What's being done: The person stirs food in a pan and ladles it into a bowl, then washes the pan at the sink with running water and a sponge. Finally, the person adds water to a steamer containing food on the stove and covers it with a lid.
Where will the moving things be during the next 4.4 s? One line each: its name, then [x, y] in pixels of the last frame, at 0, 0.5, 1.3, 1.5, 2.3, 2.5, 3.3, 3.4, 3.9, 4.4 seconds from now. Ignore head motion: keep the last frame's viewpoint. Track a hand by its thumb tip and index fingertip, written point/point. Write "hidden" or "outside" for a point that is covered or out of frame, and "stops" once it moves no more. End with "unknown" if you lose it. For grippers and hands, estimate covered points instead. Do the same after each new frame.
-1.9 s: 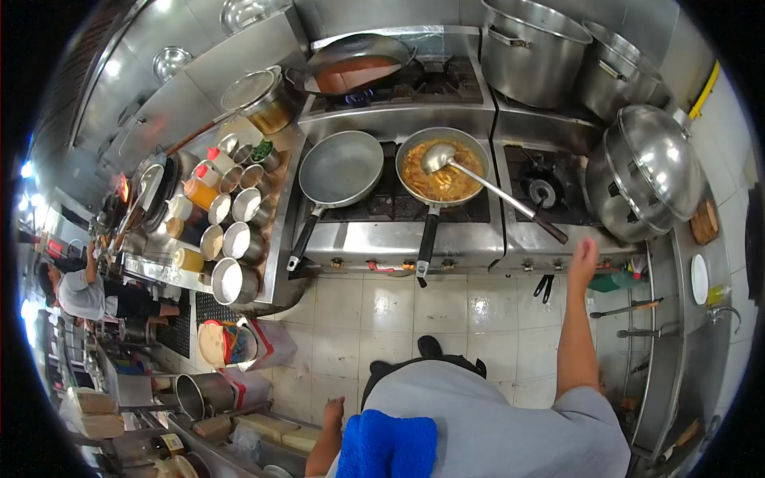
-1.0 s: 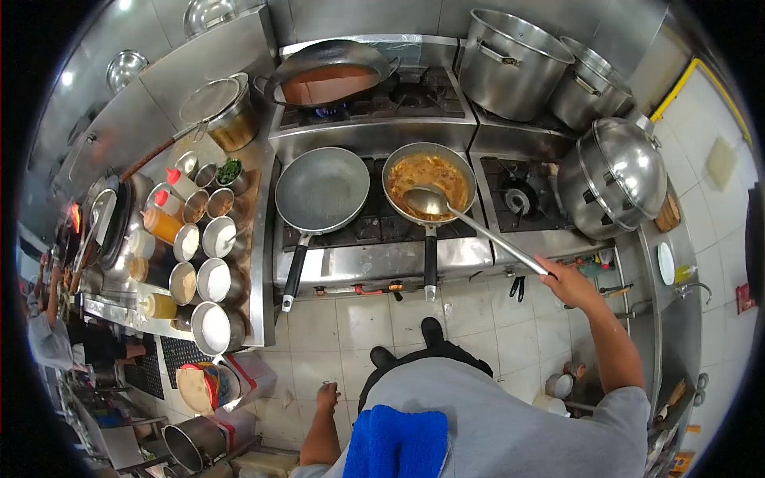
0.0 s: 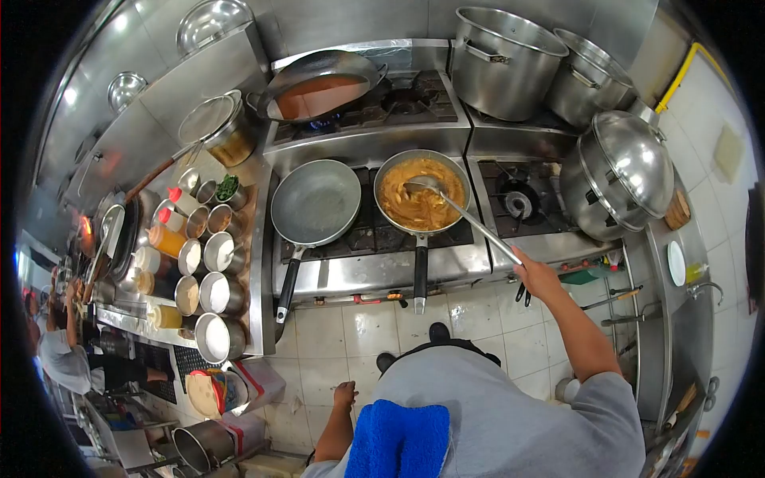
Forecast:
long steel ladle: [466, 215] [477, 194] [480, 233] [463, 242] [453, 215] [461, 204] [456, 201] [456, 206] [473, 235] [473, 247]
right hand: [517, 269]/[515, 248] [522, 242]/[520, 221] [525, 283]/[524, 269] [506, 288]/[502, 279] [481, 253]/[478, 244] [490, 250]/[488, 233] [507, 242]/[498, 215] [511, 248]/[501, 221] [533, 283]/[524, 254] [537, 299]/[534, 273]

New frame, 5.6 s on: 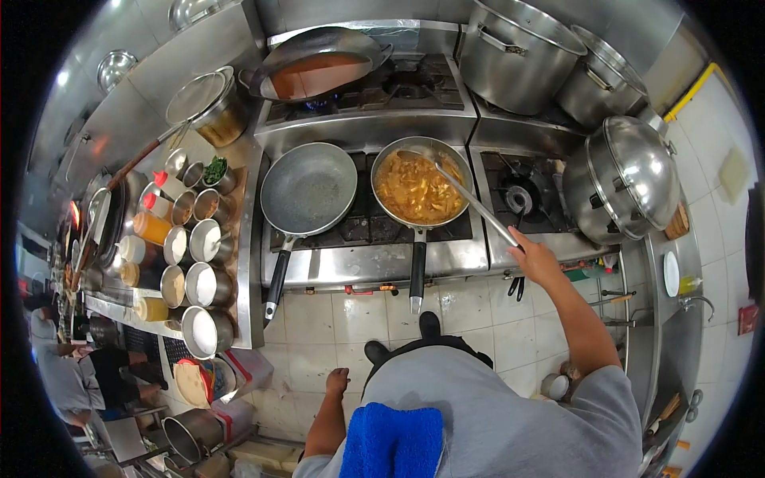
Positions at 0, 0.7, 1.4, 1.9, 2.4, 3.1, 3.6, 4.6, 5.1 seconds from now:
gray frying pan with black handle: [421, 186] [421, 186] [421, 186] [421, 186] [421, 186] [429, 184] [431, 189] [417, 203] [417, 203]
long steel ladle: [469, 197] [496, 213] [451, 245] [466, 214] [477, 198] [487, 205] [498, 210] [488, 189] [493, 191]
left hand: [346, 369]/[347, 371] [352, 366]/[352, 369] [353, 360]/[355, 360] [352, 363]/[355, 363] [385, 304]/[395, 305] [449, 265]/[443, 277] [460, 264]/[464, 275] [378, 286]/[387, 285] [380, 284]/[385, 285]
right hand: [512, 249]/[512, 228] [539, 261]/[537, 245] [487, 275]/[475, 273] [494, 260]/[488, 252] [511, 255]/[511, 233] [529, 240]/[519, 232] [547, 236]/[531, 235] [543, 225]/[534, 211] [544, 225]/[535, 213]

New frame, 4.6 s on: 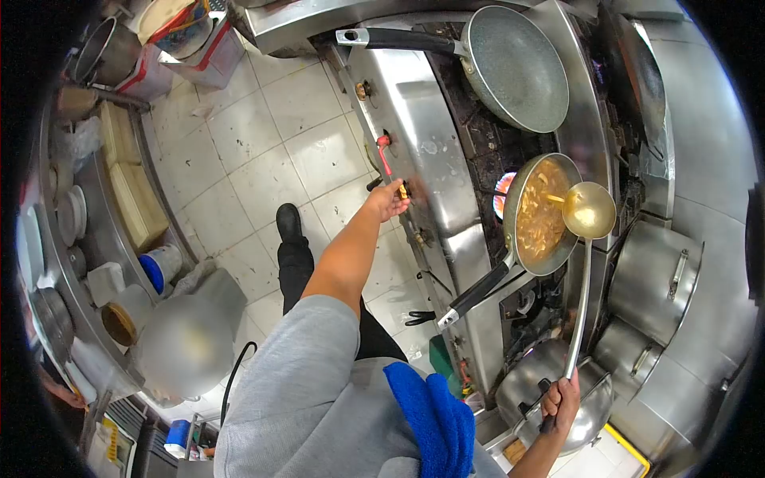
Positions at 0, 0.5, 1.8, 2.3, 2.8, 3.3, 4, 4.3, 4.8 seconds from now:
gray frying pan with black handle: [540, 217] [540, 217] [555, 227] [559, 232] [555, 228] [556, 230] [561, 234] [561, 234] [560, 242]
long steel ladle: [582, 305] [579, 310] [546, 342] [556, 336] [595, 336] [600, 327] [586, 319] [577, 314] [549, 351]
left hand: [400, 179]/[403, 190] [401, 181]/[403, 188] [496, 309]/[483, 308] [485, 319]/[475, 315] [504, 298]/[493, 299] [500, 302]/[488, 304] [502, 310]/[485, 313] [496, 316]/[483, 318] [486, 326]/[475, 331]
right hand: [564, 379]/[568, 360] [562, 378]/[565, 360] [528, 397]/[531, 379] [551, 382]/[543, 369] [572, 385]/[569, 365] [560, 389]/[571, 367] [557, 372]/[568, 360] [548, 374]/[560, 358] [538, 403]/[530, 394]

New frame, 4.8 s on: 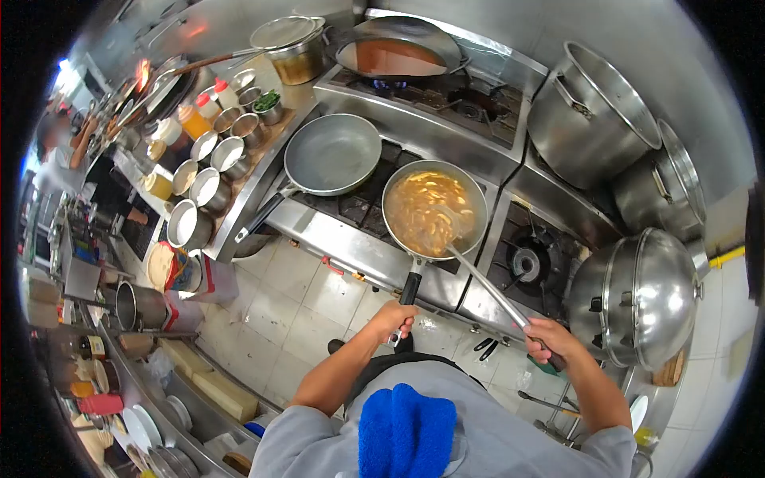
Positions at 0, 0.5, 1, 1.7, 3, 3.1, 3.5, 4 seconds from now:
gray frying pan with black handle: [434, 213] [341, 255] [182, 386] [118, 456] [120, 469] stops
long steel ladle: [488, 284] [408, 307] [236, 388] [114, 436] [86, 410] [86, 408] [87, 401] [91, 395]
left hand: [419, 310]/[406, 318] [365, 364]/[355, 379] [263, 433]/[267, 442] [162, 462]/[170, 471] [142, 454]/[146, 458] [144, 454]/[148, 458] stops
right hand: [527, 329]/[516, 328] [475, 340]/[459, 338] [262, 380]/[265, 383] [107, 417]/[117, 424] [72, 379]/[81, 386] [72, 377]/[80, 384] [74, 371]/[82, 377] [82, 367]/[89, 370]

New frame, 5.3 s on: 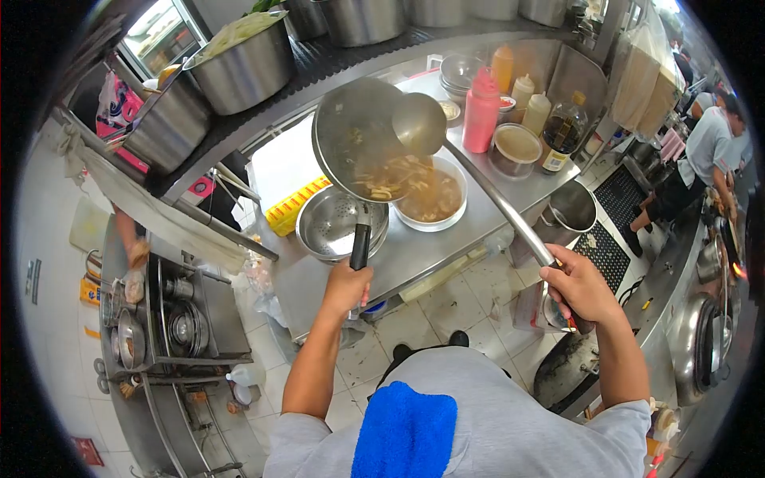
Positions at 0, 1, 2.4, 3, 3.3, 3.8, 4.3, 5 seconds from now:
gray frying pan with black handle: [371, 145] [385, 140] [409, 130] [373, 129] [431, 216] outside outside outside
long steel ladle: [497, 198] [481, 199] [499, 220] [494, 297] [506, 408] outside outside [135, 454]
left hand: [371, 271]/[365, 273] [371, 273]/[365, 274] [366, 253]/[357, 251] [346, 240]/[334, 251] [361, 329]/[345, 331] [339, 465]/[327, 456] [295, 477]/outside outside
right hand: [545, 275]/[538, 254] [520, 267]/[525, 239] [557, 284]/[555, 254] [484, 399]/[466, 377] [451, 468]/[444, 445] outside outside [138, 441]/[136, 440]

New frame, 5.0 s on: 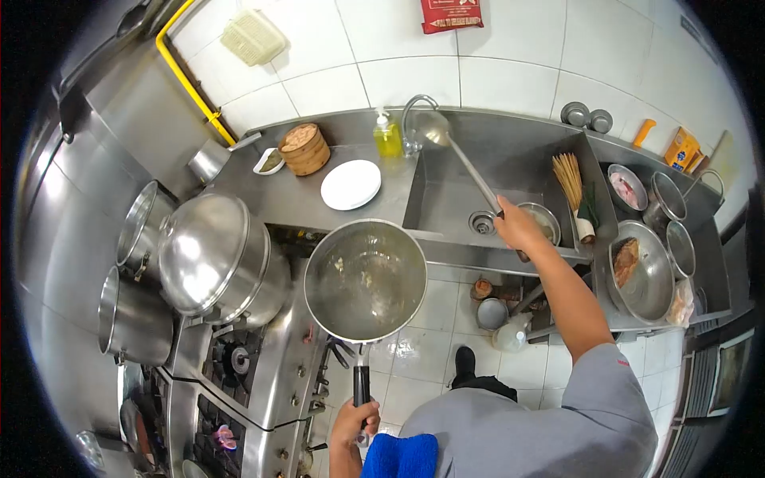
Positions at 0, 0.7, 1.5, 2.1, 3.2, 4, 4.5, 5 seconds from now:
gray frying pan with black handle: [365, 284] [461, 176] [449, 183] [454, 178] stops
long steel ladle: [475, 176] [519, 171] [484, 201] [479, 188] [479, 182] [488, 195] [490, 195] [502, 201]
left hand: [378, 405]/[371, 414] [446, 257]/[434, 268] [440, 230]/[435, 235] [443, 227]/[440, 233] [444, 221]/[439, 226] stops
right hand: [505, 222]/[506, 203] [553, 226]/[552, 211] [511, 236]/[512, 223] [514, 219]/[509, 204] [513, 219]/[506, 204] [522, 232]/[520, 216] [521, 233]/[519, 218] [541, 229]/[538, 217]

